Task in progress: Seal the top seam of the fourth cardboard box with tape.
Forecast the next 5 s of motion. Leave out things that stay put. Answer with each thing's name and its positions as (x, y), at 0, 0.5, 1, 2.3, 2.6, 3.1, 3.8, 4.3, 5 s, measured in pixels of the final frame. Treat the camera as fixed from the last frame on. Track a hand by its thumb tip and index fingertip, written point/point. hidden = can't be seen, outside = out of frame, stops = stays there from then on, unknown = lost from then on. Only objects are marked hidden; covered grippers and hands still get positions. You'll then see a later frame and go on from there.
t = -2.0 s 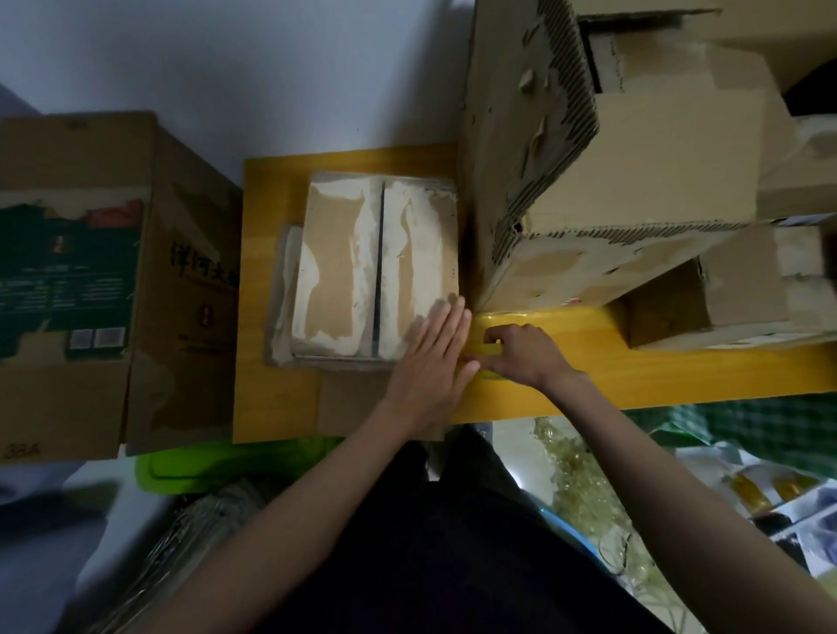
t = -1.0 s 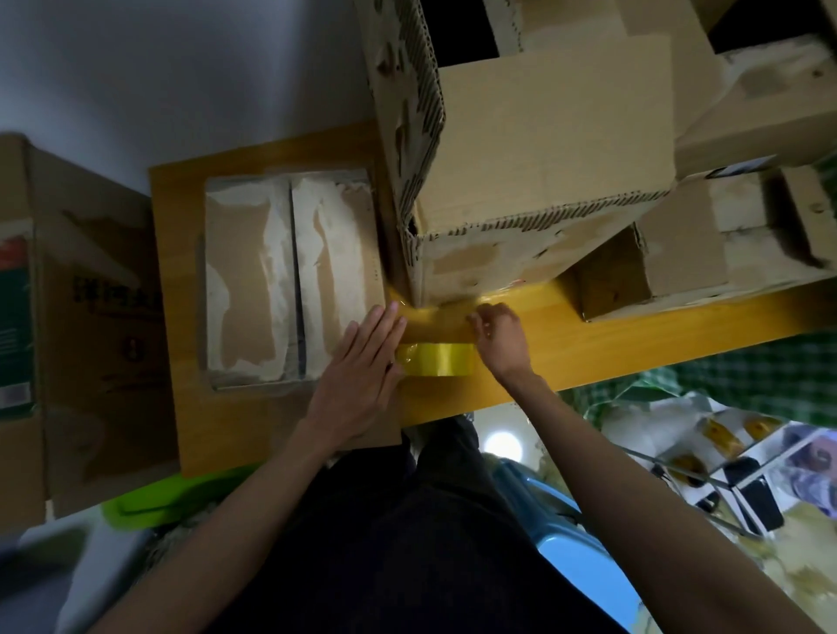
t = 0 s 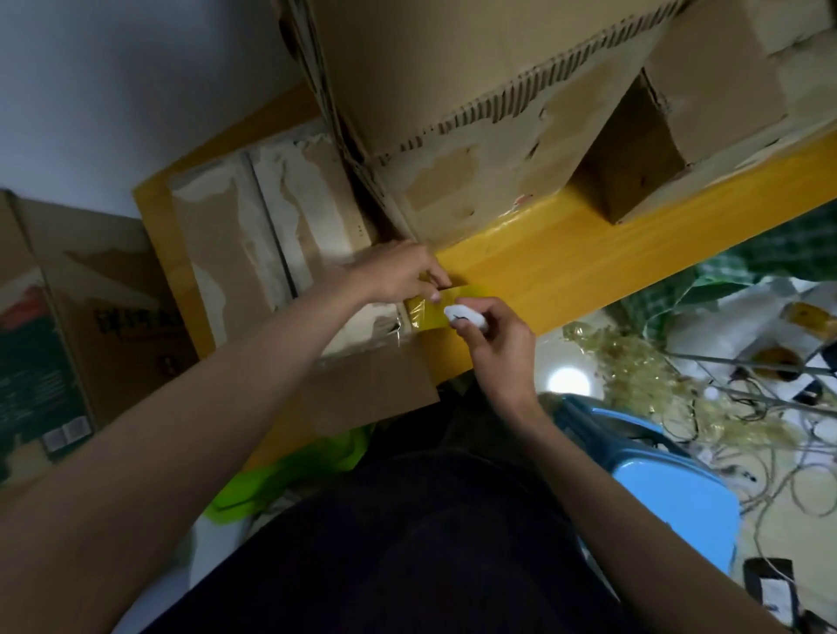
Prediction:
roll of yellowish clear tape: (442, 306) (449, 297) (452, 295) (443, 298) (458, 294) (465, 296) (492, 292) (494, 317) (479, 268)
small white oval cutter: (466, 316) (437, 323) (435, 322) (511, 262) stops
left hand: (439, 295)/(449, 285) (438, 292)/(447, 286) (443, 288)/(452, 277) (441, 287)/(449, 277) (441, 305)/(450, 271) (444, 287)/(446, 273) (473, 284)/(480, 284) (458, 310)/(430, 285) (386, 327)/(378, 331)
right hand: (458, 318)/(459, 304) (423, 322)/(436, 319) (421, 322)/(432, 319) (461, 322)/(442, 270) (460, 322)/(460, 278) (469, 331)/(470, 283) (493, 281)/(490, 266) (491, 301)/(500, 302) (466, 307)/(457, 298)

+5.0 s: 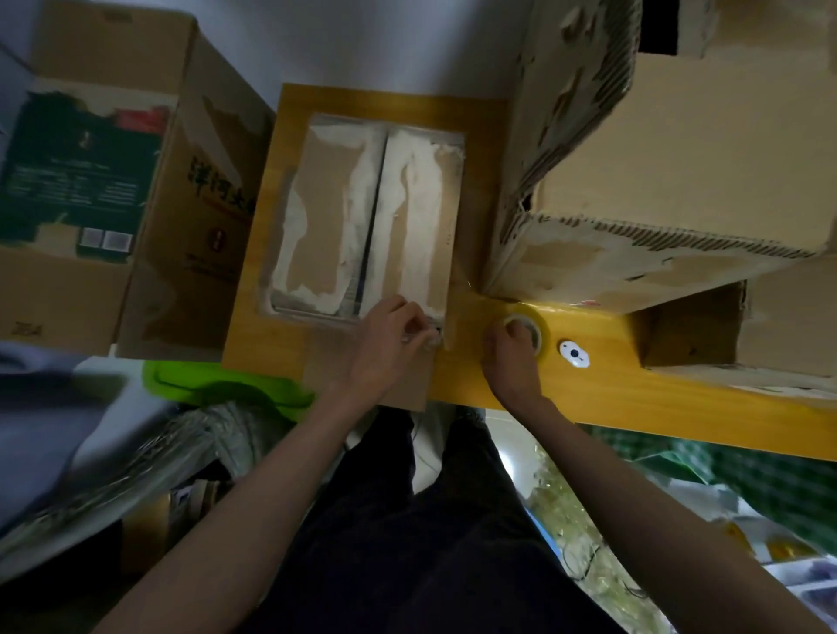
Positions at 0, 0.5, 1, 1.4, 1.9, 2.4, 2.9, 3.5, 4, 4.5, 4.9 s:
small cardboard box with torn white patches: (368, 229) (368, 229) (368, 229) (368, 229) (368, 229) (368, 229) (368, 229) (368, 229) (368, 229) (367, 212) (331, 204)
left hand: (435, 331)/(427, 330) (431, 344)/(419, 327) (285, 287)/(278, 287) (278, 300)/(268, 290) (290, 315)/(275, 303) (359, 319)/(355, 312) (281, 306)/(270, 289) (347, 288)/(344, 245) (376, 207)/(367, 163) (314, 175)/(293, 154) (243, 127)/(237, 122)
right hand: (494, 355)/(491, 343) (431, 314)/(444, 322) (432, 318)/(441, 315) (439, 320)/(438, 323) (423, 339)/(443, 330) (396, 329)/(403, 323) (433, 335)/(440, 328) (400, 296)/(397, 282) (416, 302)/(406, 298) (405, 234)/(447, 208) (384, 149)/(427, 154)

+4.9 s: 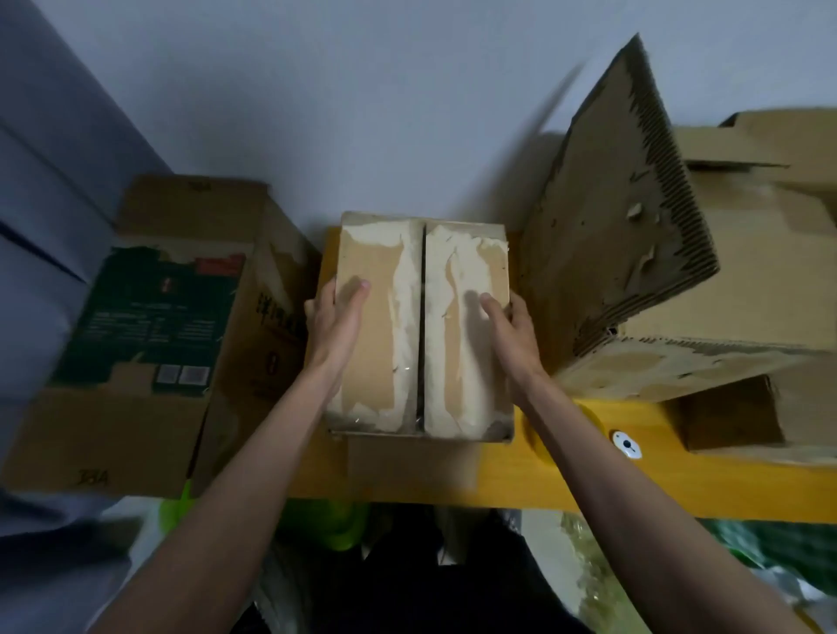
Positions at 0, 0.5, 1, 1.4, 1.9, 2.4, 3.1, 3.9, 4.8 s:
small cardboard box with torn white patches: (420, 329) (420, 288) (410, 315) (396, 333) (383, 349) (406, 345) (405, 313) (421, 324) (445, 295)
left hand: (363, 278)/(342, 271) (370, 307)/(340, 288) (309, 328)/(325, 334) (295, 380)/(299, 375) (358, 341)/(356, 316) (325, 472)/(335, 388) (353, 365)/(334, 311) (363, 314)/(355, 292) (414, 311)/(390, 288)
right hand: (484, 290)/(499, 286) (499, 314)/(502, 301) (497, 377)/(493, 369) (482, 368)/(482, 351) (391, 345)/(399, 344) (519, 359)/(515, 335) (469, 267)/(481, 244) (485, 298)/(462, 292) (455, 278)/(488, 264)

